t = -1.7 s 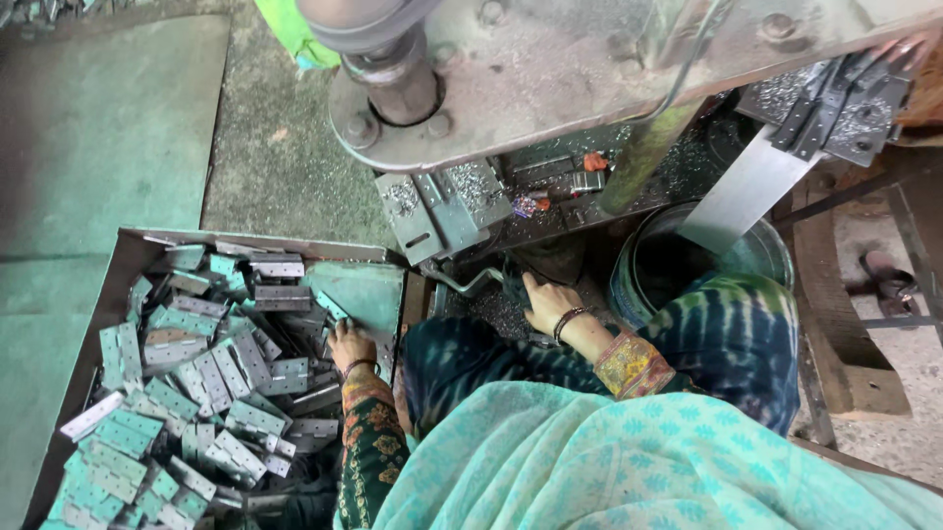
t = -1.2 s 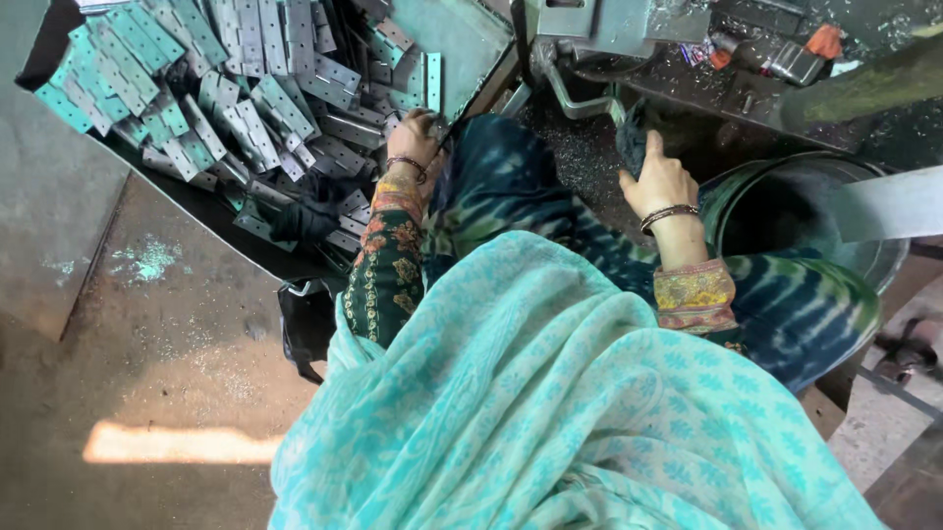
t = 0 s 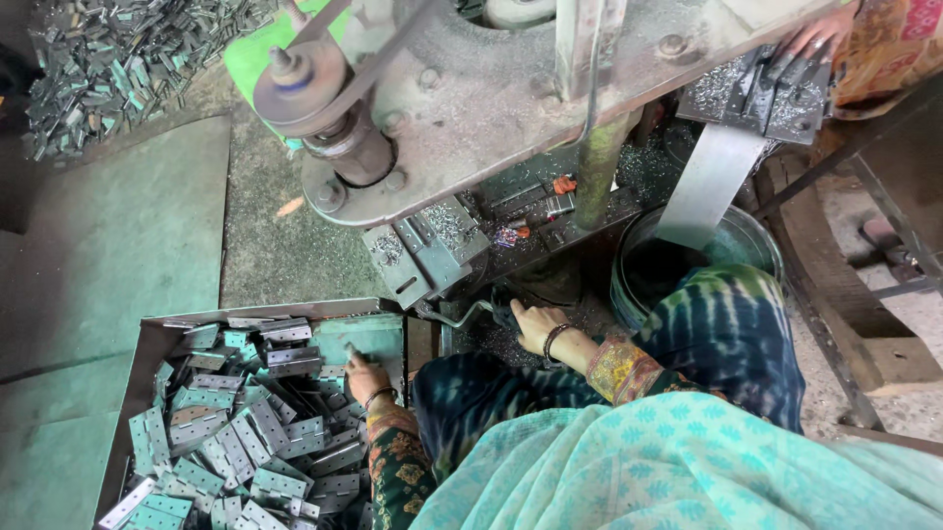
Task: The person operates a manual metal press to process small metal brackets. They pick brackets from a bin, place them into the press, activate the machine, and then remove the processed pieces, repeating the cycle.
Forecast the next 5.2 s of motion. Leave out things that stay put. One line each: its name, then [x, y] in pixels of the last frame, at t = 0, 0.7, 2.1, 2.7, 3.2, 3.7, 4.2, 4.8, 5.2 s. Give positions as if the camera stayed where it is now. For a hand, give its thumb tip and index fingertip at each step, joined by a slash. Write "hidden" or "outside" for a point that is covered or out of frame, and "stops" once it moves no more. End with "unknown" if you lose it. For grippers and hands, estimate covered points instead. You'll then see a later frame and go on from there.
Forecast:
press lever with cloth-wrapped handle: [502, 306] [496, 309] [484, 320] [484, 318] [484, 319] [492, 321] [491, 325] [496, 320] [499, 319]
steel hinge with holes: hidden [365, 395] [392, 346] [457, 336] [444, 333] [436, 297] [439, 293] [438, 286] [431, 284]
left hand: [369, 359]/[349, 347] [366, 400]/[335, 405] [386, 356]/[367, 341] [463, 346]/[457, 326] [447, 354]/[449, 328] [445, 313]/[451, 291] [451, 310]/[459, 287] [449, 300]/[452, 282] [445, 301]/[444, 285]
right hand: [522, 338]/[518, 301] [522, 338]/[510, 301] [513, 339]/[493, 308] [514, 338]/[494, 304] [514, 347]/[495, 309] [523, 357]/[503, 312] [518, 360]/[502, 313] [523, 352]/[508, 308] [528, 352]/[511, 307]

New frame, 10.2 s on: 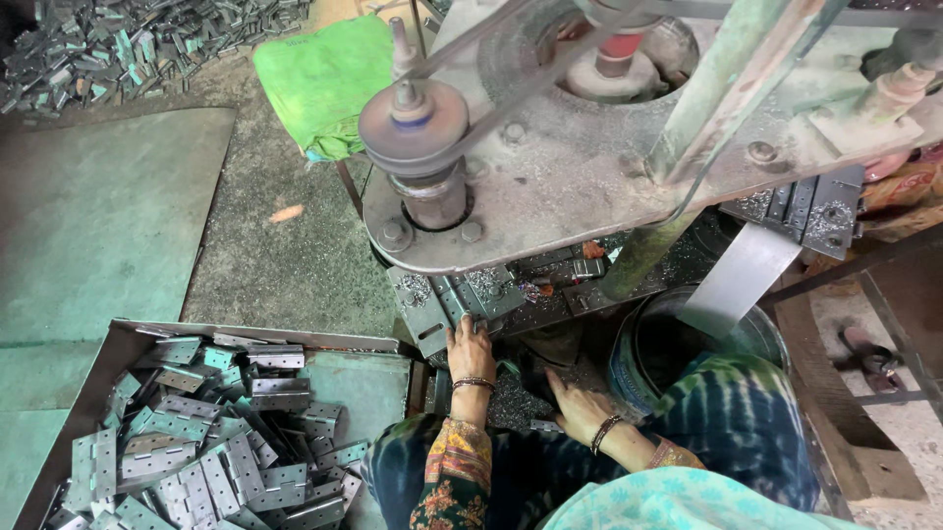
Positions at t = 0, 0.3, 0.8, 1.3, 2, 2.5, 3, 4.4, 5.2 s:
press lever with cloth-wrapped handle: [538, 378] [539, 378] [538, 377] [537, 380] [534, 395] [538, 387] [544, 401] [537, 407] [527, 397]
steel hinge with holes: [464, 319] [462, 318] [458, 318] [448, 326] [448, 305] [444, 304] [438, 308] [437, 298] [424, 290]
left hand: [481, 342]/[480, 325] [479, 340]/[482, 322] [477, 340]/[476, 321] [473, 341]/[457, 322] [454, 334]/[451, 324] [462, 333]/[454, 318] [462, 337]/[452, 313] [452, 322]/[443, 306] [444, 316]/[429, 302]
right hand: [563, 419]/[552, 365] [562, 417]/[554, 364] [563, 419]/[554, 366] [556, 417]/[556, 377] [545, 428]/[553, 391] [551, 417]/[557, 385] [556, 421]/[556, 386] [539, 425]/[545, 386] [539, 421]/[540, 381]

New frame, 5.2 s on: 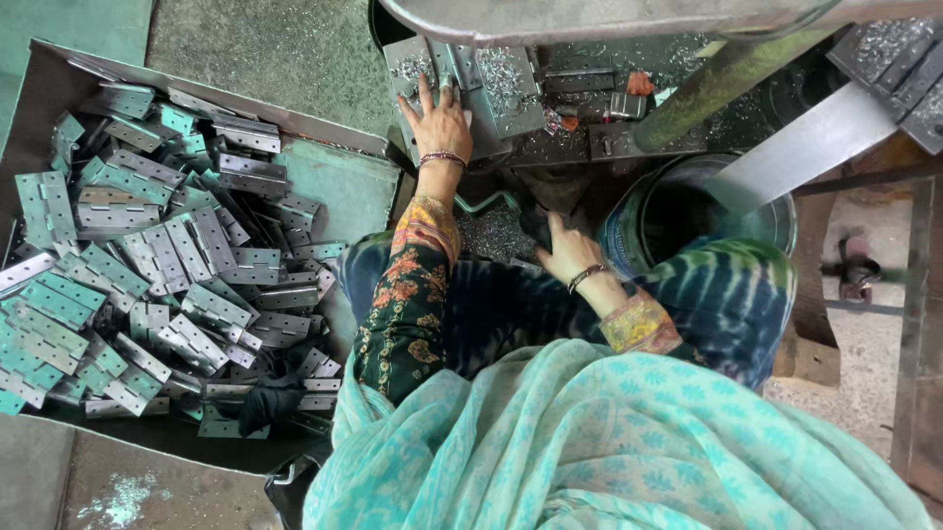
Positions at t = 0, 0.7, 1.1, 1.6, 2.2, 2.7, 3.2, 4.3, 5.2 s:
press lever with cloth-wrapped handle: [536, 224] [549, 200] [546, 218] [549, 216] [552, 213] [555, 223] [551, 221] [554, 225] [525, 213]
steel hinge with holes: [449, 74] [501, 116] [537, 141] [474, 129] [489, 105] [478, 94] [474, 91] [473, 73] [425, 61]
left hand: [466, 112]/[452, 92] [495, 144]/[494, 133] [512, 142]/[509, 142] [458, 137]/[450, 122] [508, 139]/[486, 129] [491, 133]/[475, 116] [481, 129]/[471, 119] [480, 119]/[470, 91] [461, 98]/[448, 74]
right hand: [541, 251]/[555, 212] [548, 227]/[567, 197] [550, 161]/[557, 140] [496, 163]/[483, 141] [560, 255]/[573, 206] [562, 262]/[576, 217] [556, 253]/[572, 210] [552, 247]/[570, 209] [531, 233]/[549, 193]

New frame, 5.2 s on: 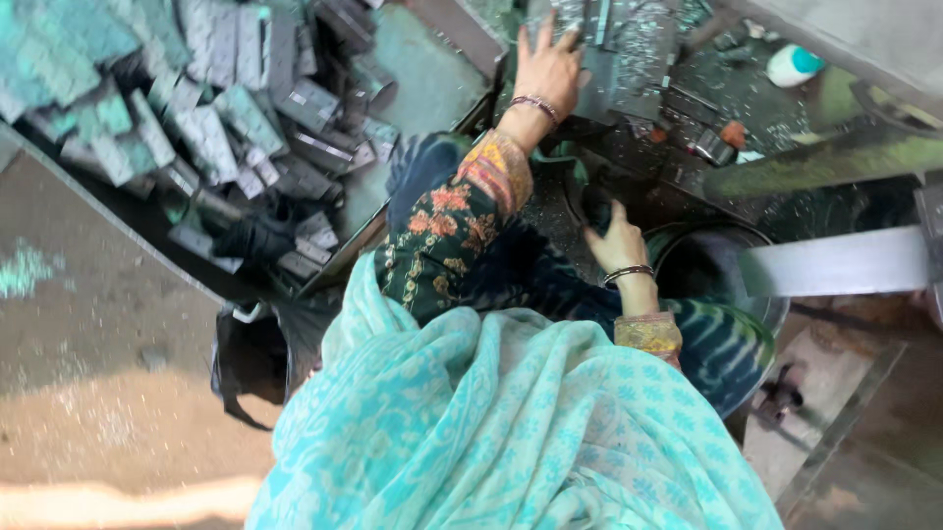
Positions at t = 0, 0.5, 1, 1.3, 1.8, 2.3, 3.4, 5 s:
press lever with cloth-wrapped handle: [597, 208] [601, 188] [602, 186] [607, 188] [603, 179] [607, 180] [582, 208] [582, 208]
green plastic bottle with blue cap: hidden hidden hidden hidden hidden [872, 413] [863, 365] hidden
steel hinge with holes: hidden hidden hidden hidden [419, 17] [428, 105] stops
left hand: [585, 73]/[581, 45] [382, 51]/[377, 28] outside [350, 6]/outside [443, 65]/[439, 31] [373, 148]/[364, 115] [396, 205]/[378, 183] [371, 202]/[365, 180]
right hand: [587, 230]/[618, 200] [582, 207]/[614, 182] [581, 200]/[611, 176] [587, 204]/[619, 181] [582, 198]/[614, 174] [589, 204]/[622, 174] [913, 374]/outside unknown

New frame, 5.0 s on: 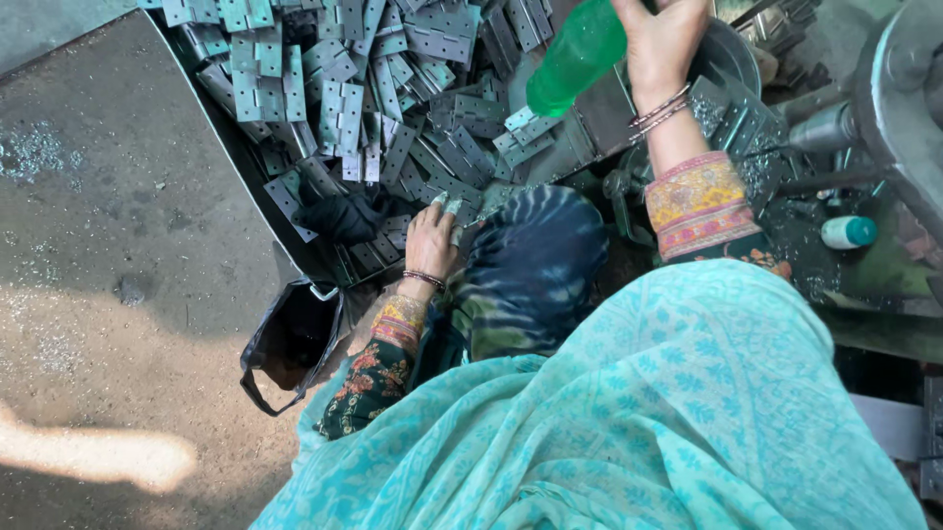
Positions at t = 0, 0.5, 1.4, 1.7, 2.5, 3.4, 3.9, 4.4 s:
press lever with cloth-wrapped handle: [629, 277] [629, 277] [629, 277] [637, 281] [633, 280] [626, 266] [615, 249] [600, 256]
green plastic bottle with blue cap: hidden [536, 76] [480, 91] stops
steel hinge with holes: [460, 199] [460, 199] [461, 217] [476, 217] [748, 222] [750, 234] [727, 236] [710, 237]
left hand: [452, 236]/[452, 216] [449, 234]/[445, 206] [432, 231]/[422, 200] [435, 226]/[430, 197] [632, 207]/[663, 198] [648, 211]/[674, 192] [649, 214]/[659, 191] [644, 214]/[655, 192]

